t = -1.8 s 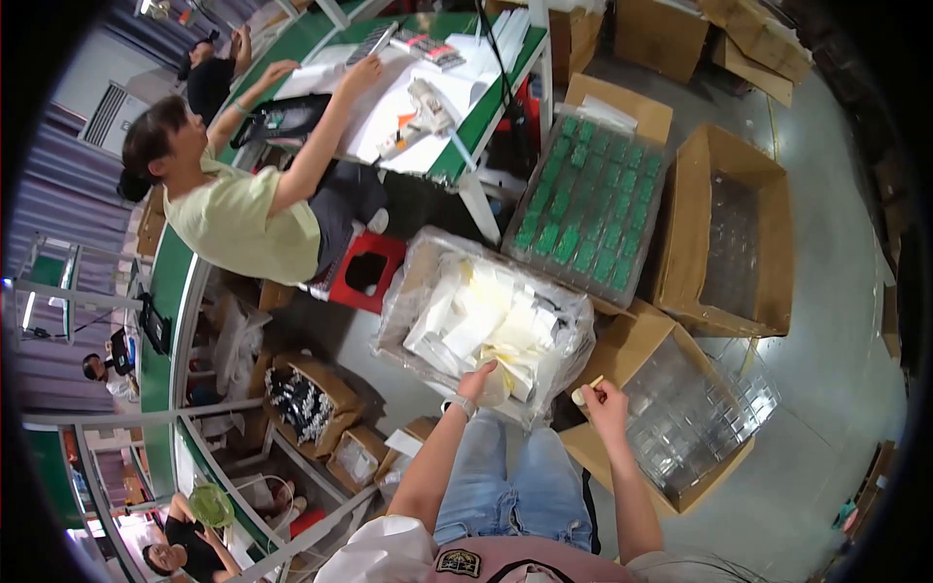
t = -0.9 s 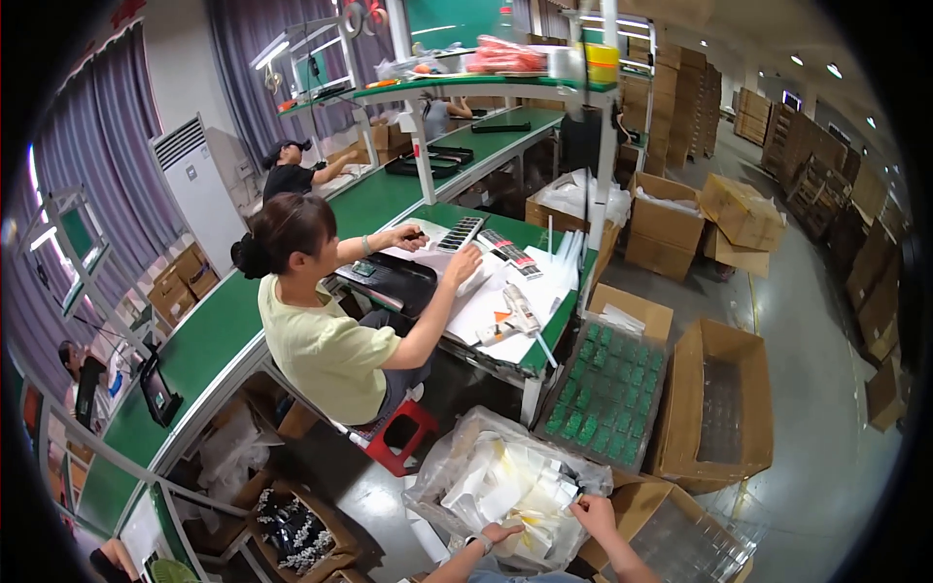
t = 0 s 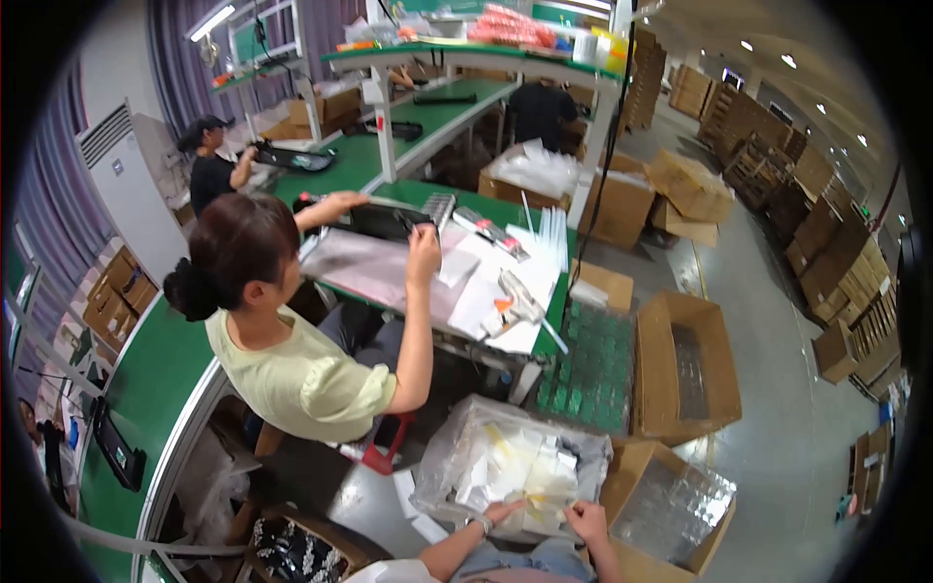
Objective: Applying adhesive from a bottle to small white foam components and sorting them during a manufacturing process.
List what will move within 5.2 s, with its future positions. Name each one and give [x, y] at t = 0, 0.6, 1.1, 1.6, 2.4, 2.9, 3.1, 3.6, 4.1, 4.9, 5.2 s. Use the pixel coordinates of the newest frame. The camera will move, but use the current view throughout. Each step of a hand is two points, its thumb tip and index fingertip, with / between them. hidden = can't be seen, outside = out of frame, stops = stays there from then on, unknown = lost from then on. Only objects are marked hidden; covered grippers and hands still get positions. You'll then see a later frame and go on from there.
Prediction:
translucent plastic glue bottle: [509, 514] [530, 470] [543, 480] [555, 481] [562, 499] [569, 503] [568, 506] [573, 506] [570, 506] [558, 503] [556, 496]
cream nozzle cap: [566, 512] [578, 476] [577, 457] [603, 466] [589, 509] [594, 506] [597, 502] [603, 502] [595, 509] [602, 479] [601, 472]
left hand: [523, 502]/[514, 505] [537, 472]/[538, 460] [555, 482]/[556, 462] [565, 483]/[570, 469] [574, 500]/[577, 488] [580, 500]/[585, 494] [581, 503]/[586, 498] [583, 501]/[588, 496] [582, 501]/[587, 497] [563, 495]/[572, 494] [567, 498]/[568, 483]
right hand: [565, 511]/[573, 511] [580, 476]/[582, 478] [580, 462]/[583, 451] [605, 470]/[608, 462] [592, 507]/[594, 497] [591, 507]/[598, 498] [592, 505]/[600, 498] [592, 505]/[603, 498] [591, 508]/[600, 500] [593, 488]/[595, 484] [592, 477]/[589, 474]

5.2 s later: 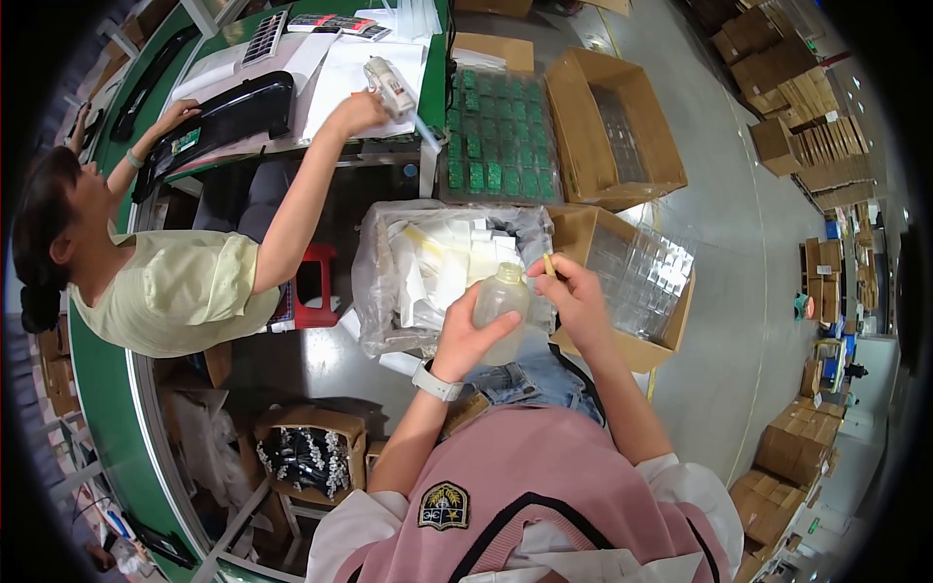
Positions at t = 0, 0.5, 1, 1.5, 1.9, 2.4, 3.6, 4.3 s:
translucent plastic glue bottle: [500, 312] [487, 305] [475, 315] [438, 349] [463, 331] [501, 333] hidden hidden
cream nozzle cap: [548, 268] [557, 271] [568, 270] [520, 311] [521, 282] [496, 275] hidden hidden
left hand: [515, 313]/[510, 289] [504, 304]/[495, 278] [484, 308]/[480, 291] [448, 340]/[436, 322] [448, 306]/[472, 300] [489, 296]/[503, 290] [305, 207]/[288, 222] [197, 131]/[186, 134]
right hand: [539, 278]/[534, 273] [571, 240]/[549, 244] [587, 238]/[572, 246] [524, 293]/[530, 301] [520, 269]/[516, 279] [507, 257]/[498, 252] [366, 125]/[366, 118] unknown

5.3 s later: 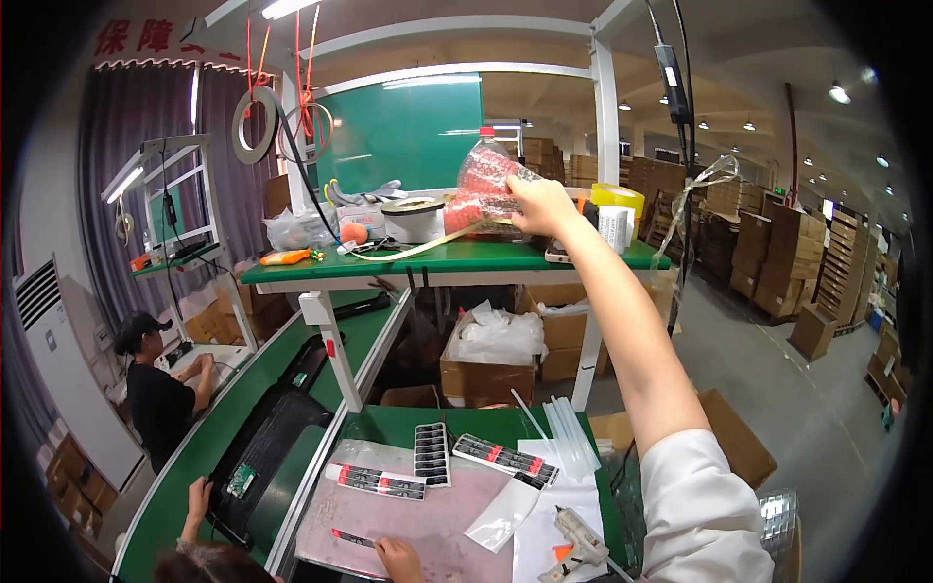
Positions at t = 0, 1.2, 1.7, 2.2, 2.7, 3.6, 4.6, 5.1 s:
metal tweezers: hidden hidden [398, 280] [403, 317] [547, 514] outside outside outside
red bubble wrap bag: [488, 189] [496, 217] [496, 217] [496, 217] hidden hidden hidden hidden
left hand: [394, 540]/[388, 534] [304, 530]/[304, 510] [370, 538]/[359, 534] [409, 576]/[402, 559] outside outside outside outside
right hand: [522, 212]/[517, 186] [501, 280]/[512, 277] [396, 292]/[396, 304] [408, 320]/[400, 329] [561, 497]/[556, 502] outside outside unknown

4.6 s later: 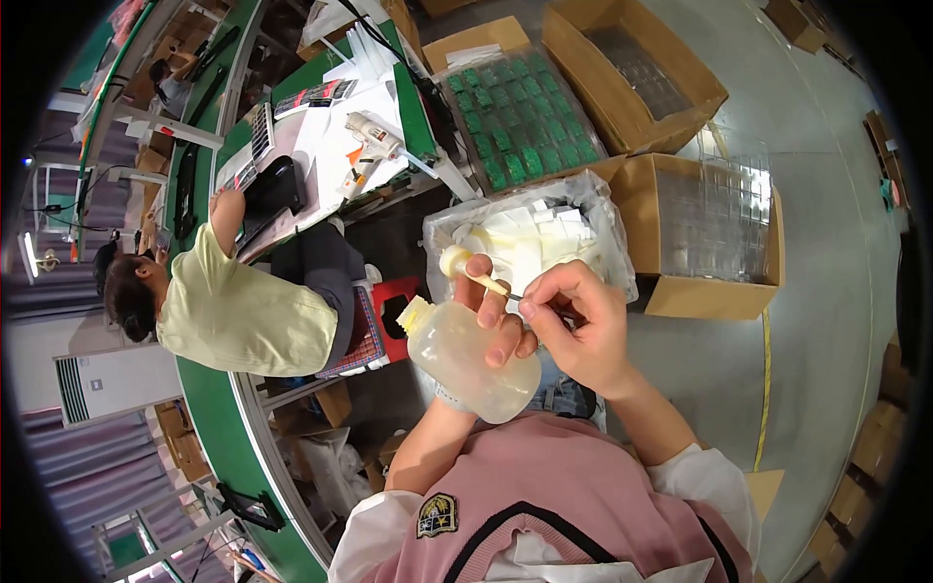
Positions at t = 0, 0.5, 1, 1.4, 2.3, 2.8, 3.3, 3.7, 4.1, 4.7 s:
translucent plastic glue bottle: [471, 361] [476, 362] [490, 372] [500, 364] [518, 330] [517, 339] [521, 340] [527, 343] [525, 341] [533, 339]
cream nozzle cap: [465, 267] [475, 269] [476, 281] [478, 282] [509, 297] [514, 303] [518, 305] [523, 312] [519, 310] [532, 307]
metal tweezers: [528, 302] [531, 303] [539, 312] [540, 308] [550, 311] [525, 297] [534, 302] [542, 307] [547, 308] [549, 303]
left hand: [456, 274]/[468, 270] [465, 275]/[477, 267] [466, 289]/[490, 288] [470, 292]/[498, 290] [508, 300]/[506, 279] [512, 307]/[509, 285] [517, 308]/[515, 285] [519, 310]/[520, 290] [507, 315]/[515, 293] [528, 305]/[530, 287]
right hand: [529, 307]/[540, 298] [533, 308]/[546, 304] [544, 315]/[564, 329] [545, 319]/[564, 331] [555, 317]/[558, 299] [543, 310]/[539, 295] [541, 314]/[548, 302] [552, 309]/[569, 311] [556, 321]/[576, 319] [549, 299]/[560, 299]

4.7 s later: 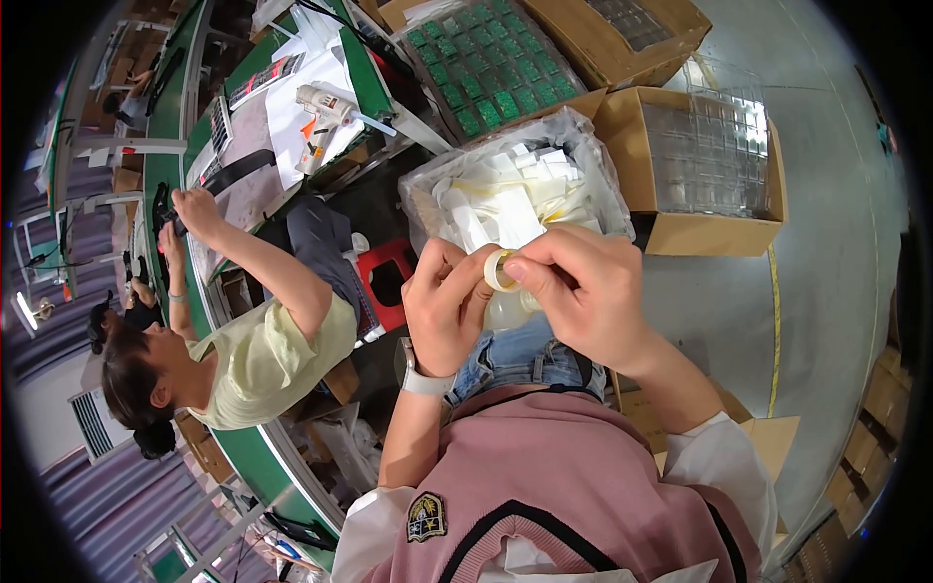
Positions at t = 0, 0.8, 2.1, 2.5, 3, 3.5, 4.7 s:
translucent plastic glue bottle: [507, 309] [502, 307] [504, 321] [507, 331] [507, 336] [506, 342] [497, 353]
cream nozzle cap: [501, 271] [488, 275] [520, 261] [527, 277] [531, 285] [531, 292] [524, 302]
metal tweezers: [514, 270] [517, 261] [554, 259] hidden hidden hidden [557, 303]
left hand: [498, 269]/[496, 248] [487, 271]/[489, 247] [492, 276]/[485, 257] [497, 290]/[491, 272] [506, 302]/[498, 276] [502, 307]/[496, 283] [490, 312]/[485, 290]
right hand: [514, 264]/[529, 263] [540, 265]/[550, 257] [556, 261]/[548, 259] [555, 273]/[553, 265] [558, 267]/[552, 286] [563, 272]/[543, 284] [555, 306]/[558, 303]

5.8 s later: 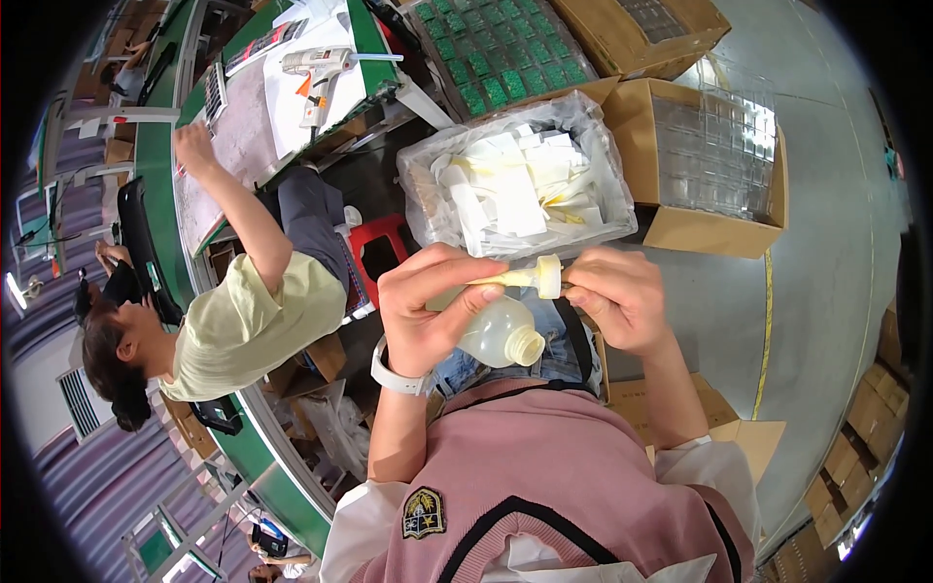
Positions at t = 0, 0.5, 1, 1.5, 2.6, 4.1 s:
translucent plastic glue bottle: [500, 332] [499, 333] [499, 331] [474, 331] [439, 337] [476, 257]
cream nozzle cap: [535, 277] [535, 278] [538, 278] [511, 276] [433, 300] hidden
metal tweezers: [566, 283] [567, 278] [568, 274] [569, 270] [608, 206] [534, 232]
yellowish dried glue plug: hidden hidden hidden [546, 281] [587, 187] hidden
left hand: [499, 290]/[499, 265] [503, 289]/[498, 269] [500, 276]/[497, 281] [467, 263]/[476, 285] [384, 272]/[438, 301] [463, 231]/[469, 233]
right hand: [566, 293]/[567, 281] [567, 290]/[565, 276] [579, 287]/[574, 268] [594, 272]/[589, 259] [625, 217]/[616, 223] [539, 234]/[540, 235]

